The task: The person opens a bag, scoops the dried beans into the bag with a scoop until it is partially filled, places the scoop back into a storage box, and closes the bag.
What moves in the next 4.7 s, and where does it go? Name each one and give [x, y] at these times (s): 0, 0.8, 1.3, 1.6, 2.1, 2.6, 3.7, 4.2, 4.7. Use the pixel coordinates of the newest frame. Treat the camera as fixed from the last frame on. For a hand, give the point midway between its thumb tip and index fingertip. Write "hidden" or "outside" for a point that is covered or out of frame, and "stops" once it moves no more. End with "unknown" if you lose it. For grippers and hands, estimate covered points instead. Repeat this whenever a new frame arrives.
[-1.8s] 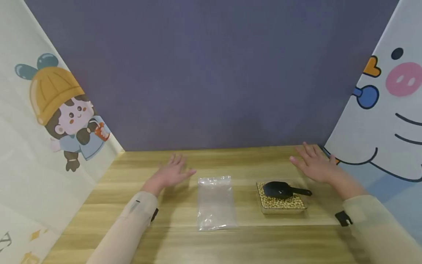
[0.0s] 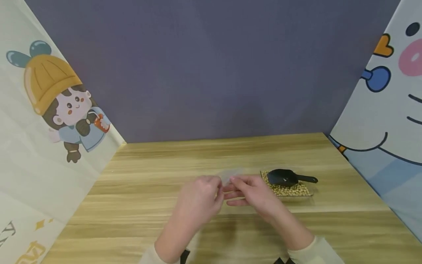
clear plastic zip bag: [228, 182] [224, 199] [218, 201] [222, 198] [226, 198] [226, 201] [222, 187] stops
black plastic scoop: [288, 177] [288, 177] [288, 177] [288, 177] [288, 177] [288, 177] [288, 177] [286, 178] [313, 170]
left hand: [221, 191] [232, 192] [230, 191] [233, 192] [234, 180] [223, 187] [230, 182] stops
right hand: [229, 184] [230, 198] [231, 198] [232, 193] [236, 182] [244, 187] [293, 177] [301, 181] [326, 168]

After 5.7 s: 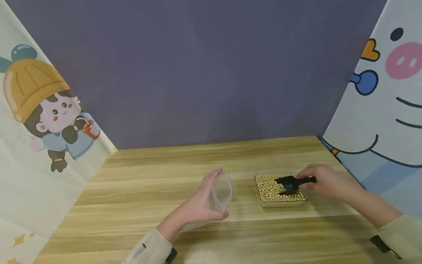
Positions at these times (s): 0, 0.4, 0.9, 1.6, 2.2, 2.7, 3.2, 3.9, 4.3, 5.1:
clear plastic zip bag: [220, 194] [224, 193] [229, 191] [237, 195] [237, 186] [227, 185] [233, 189] stops
black plastic scoop: [292, 184] [292, 185] [293, 181] [254, 180] [247, 174] [299, 173] [300, 176] [287, 181] [289, 182] [287, 172]
left hand: [226, 192] [231, 191] [237, 188] [249, 186] [251, 176] [235, 180] [244, 186] stops
right hand: [302, 186] [301, 186] [307, 182] [265, 178] [253, 172] [310, 168] [312, 175] [296, 181] [301, 183] [302, 171]

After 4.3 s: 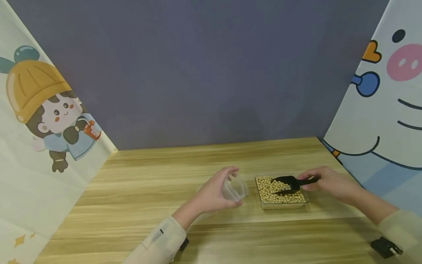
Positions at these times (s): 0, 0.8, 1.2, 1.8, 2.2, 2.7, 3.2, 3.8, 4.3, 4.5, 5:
black plastic scoop: [290, 184] [288, 173] [263, 170] [249, 174] [270, 168] [309, 182] [299, 190] [297, 189] [298, 187] [297, 183] [277, 171]
right hand: [302, 184] [303, 173] [277, 169] [260, 173] [284, 166] [322, 179] [311, 189] [308, 190] [314, 187] [312, 184] [292, 170]

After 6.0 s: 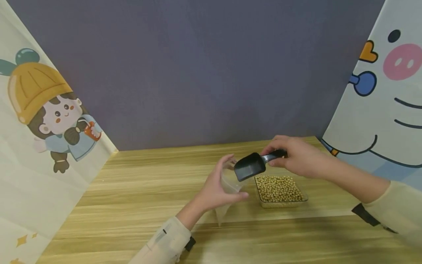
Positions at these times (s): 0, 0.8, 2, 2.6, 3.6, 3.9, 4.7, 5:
clear plastic zip bag: [228, 188] [216, 184] [211, 186] [217, 187] [225, 190] [223, 191] [221, 186] [221, 186]
black plastic scoop: [254, 165] [302, 180] [283, 186] [290, 184] [251, 165] [243, 170] [279, 156] [302, 172]
left hand: [243, 175] [225, 171] [219, 174] [225, 174] [238, 176] [238, 177] [232, 174] [230, 174]
right hand: [268, 162] [314, 177] [293, 187] [305, 184] [267, 161] [256, 164] [295, 155] [319, 171]

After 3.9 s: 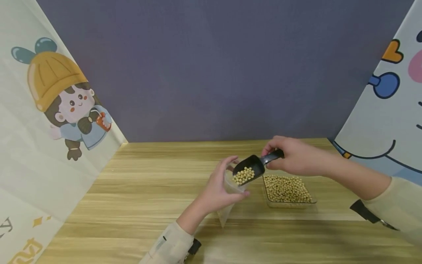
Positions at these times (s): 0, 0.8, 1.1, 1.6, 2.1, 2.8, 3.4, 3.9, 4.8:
black plastic scoop: [253, 169] [290, 157] [313, 175] [314, 176] [300, 178] [292, 182] [293, 183] [297, 185] [301, 181]
left hand: [246, 176] [240, 172] [238, 172] [238, 171] [240, 172] stops
right hand: [266, 164] [307, 156] [331, 174] [329, 176] [313, 177] [300, 181] [301, 183] [311, 180] [322, 182]

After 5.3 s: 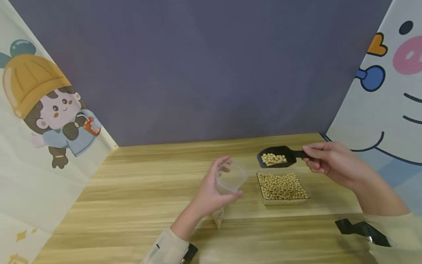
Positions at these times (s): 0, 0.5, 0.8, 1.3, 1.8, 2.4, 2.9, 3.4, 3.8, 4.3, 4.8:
black plastic scoop: [281, 156] [245, 171] [245, 175] [280, 167] [313, 181] [295, 189] [286, 189] [289, 185] [286, 186] [287, 186] [288, 170]
right hand: [307, 155] [258, 161] [260, 174] [302, 166] [330, 175] [312, 190] [300, 192] [306, 186] [299, 188] [302, 188] [307, 171]

